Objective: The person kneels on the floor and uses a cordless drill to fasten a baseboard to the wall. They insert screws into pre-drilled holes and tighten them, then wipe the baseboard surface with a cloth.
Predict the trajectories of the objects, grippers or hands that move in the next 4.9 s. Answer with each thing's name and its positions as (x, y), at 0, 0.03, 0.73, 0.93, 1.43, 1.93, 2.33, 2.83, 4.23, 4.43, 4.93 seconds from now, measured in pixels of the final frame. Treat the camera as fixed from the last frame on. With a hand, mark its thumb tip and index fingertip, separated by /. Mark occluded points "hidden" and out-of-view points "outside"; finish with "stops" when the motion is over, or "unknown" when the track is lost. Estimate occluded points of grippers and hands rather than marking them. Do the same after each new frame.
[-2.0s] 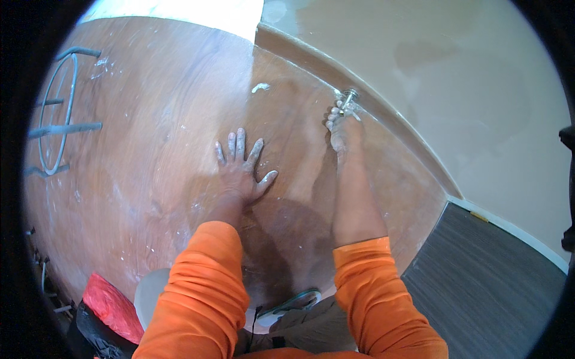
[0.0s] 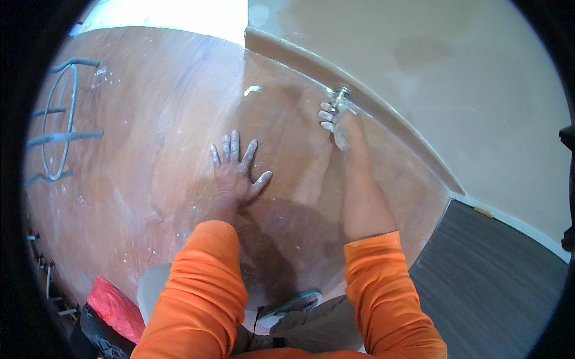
metal door stop tube: (339, 101) (339, 101) (339, 101) (340, 101) (340, 101) (339, 105) hidden hidden (296, 163) (300, 163) (306, 166)
metal door stop ball tip: (333, 110) (334, 111) (335, 109) (336, 110) (309, 109) (283, 109) (283, 109) hidden (302, 176) (305, 176) (325, 190)
right hand: (340, 100)/(330, 99) (341, 100)/(330, 98) (341, 96)/(337, 93) (338, 98)/(335, 95) (328, 106)/(329, 104) (327, 111)/(327, 111) (293, 110)/(291, 113) (232, 124)/(226, 108) (311, 184)/(308, 174) (314, 185)/(310, 173) (336, 187)/(323, 183)

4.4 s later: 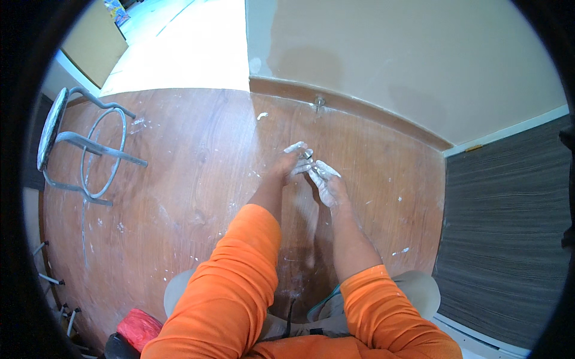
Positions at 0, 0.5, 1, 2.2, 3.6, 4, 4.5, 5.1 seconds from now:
metal door stop tube: (306, 154) (310, 150) (307, 146) (301, 158) (300, 158) (302, 159) (299, 163) (287, 160)
metal door stop ball tip: (314, 165) (329, 162) (328, 155) (309, 165) (305, 164) (308, 166) (305, 169) hidden
left hand: (304, 146)/(306, 145) (308, 139)/(309, 140) (307, 136)/(308, 138) (298, 151)/(300, 151) (299, 154)/(297, 153) (306, 162)/(305, 158) (301, 162)/(299, 162) (285, 153)/(288, 154)
right hand: (322, 167)/(316, 162) (335, 155)/(325, 155) (336, 150)/(327, 147) (314, 164)/(311, 159) (304, 168)/(307, 160) (306, 169)/(307, 162) (302, 172)/(302, 168) (366, 155)/(370, 155)

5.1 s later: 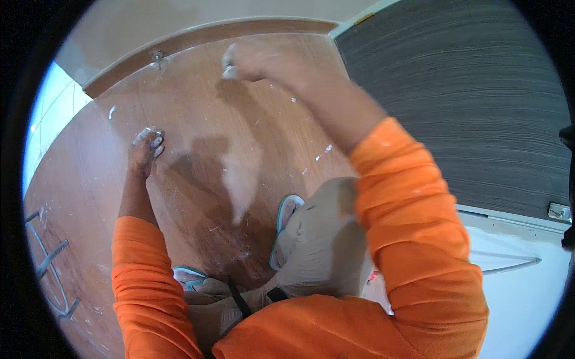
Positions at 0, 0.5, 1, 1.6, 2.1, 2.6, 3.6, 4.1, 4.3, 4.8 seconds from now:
metal door stop tube: (158, 135) (146, 137) (157, 130) (160, 133) (155, 139) (162, 135) (219, 40) (126, 38) (113, 51) (141, 72)
metal door stop ball tip: hidden hidden hidden hidden hidden hidden (286, 40) (194, 23) (182, 20) (179, 53)
left hand: (152, 130)/(156, 129) (139, 135)/(141, 131) (148, 127)/(153, 126) (151, 130)/(155, 129) (145, 134)/(149, 134) (153, 132)/(156, 131) (209, 38)/(214, 30) (122, 39)/(128, 31) (112, 49)/(117, 43) (141, 68)/(141, 66)
right hand: (228, 78)/(233, 75) (356, 191)/(356, 192) (366, 197)/(367, 196) (367, 194)/(368, 196) (379, 190)/(373, 191) (372, 192)/(378, 199) (302, 37)/(270, 33) (208, 3)/(185, 11) (188, 13)/(174, 12) (182, 53)/(173, 54)

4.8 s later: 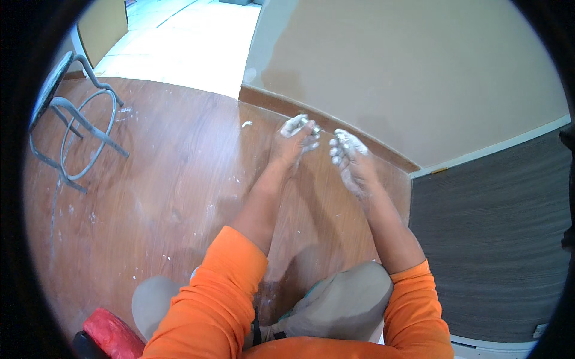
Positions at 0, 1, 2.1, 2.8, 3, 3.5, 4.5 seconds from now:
metal door stop tube: (313, 128) (238, 179) stops
round metal base cover: (301, 117) (301, 117) (303, 121) (302, 131) (295, 141) (289, 145) (247, 187)
left hand: (312, 125)/(307, 122) (247, 187)/(231, 175) (257, 185)/(232, 176) unknown
right hand: (342, 140)/(335, 135) (279, 201)/(279, 201) (308, 117)/(302, 121) (306, 128)/(300, 131) (297, 136)/(295, 141) (298, 134)/(302, 140) (254, 193)/(248, 186)

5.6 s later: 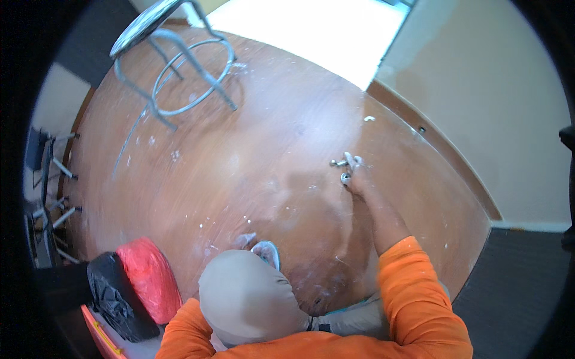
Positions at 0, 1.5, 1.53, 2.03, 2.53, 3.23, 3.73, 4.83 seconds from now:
left hand: (260, 252)/(251, 237) (256, 242)/(248, 231) (257, 240)/(249, 229) (269, 230)/(261, 216) (235, 291)/(231, 289) (186, 228)/(186, 216) (384, 251)/(383, 224) unknown
right hand: (346, 176)/(349, 153) (302, 194)/(297, 189) (302, 194)/(297, 188) (313, 191)/(314, 179) (313, 181)/(317, 168) (317, 154)/(325, 164) (369, 236)/(374, 234) (462, 290)/(456, 287)

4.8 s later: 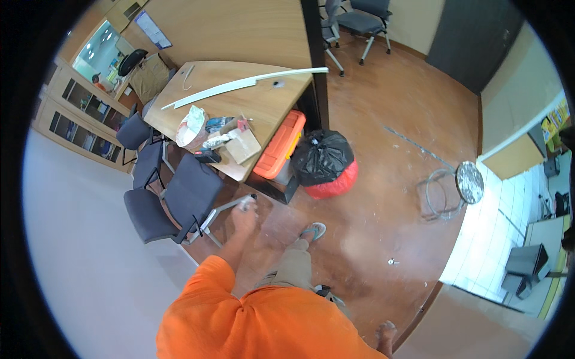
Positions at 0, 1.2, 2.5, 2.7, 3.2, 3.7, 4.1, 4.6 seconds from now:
blue cordless drill: (217, 124) (222, 116) (442, 283) (432, 331) (437, 336) (406, 310) (401, 311) (400, 309)
left hand: (251, 203)/(253, 203) (220, 135)/(216, 131) (423, 291)/(430, 278) (416, 330)/(420, 325) (418, 327)/(425, 327) (410, 301)/(407, 296) (401, 312)/(398, 311) (401, 311)/(400, 310)
right hand: (383, 324)/(382, 323) (368, 307)/(368, 309) (395, 312)/(405, 306) (406, 328)/(416, 326) (426, 323)/(427, 327) (395, 311)/(398, 313) stops

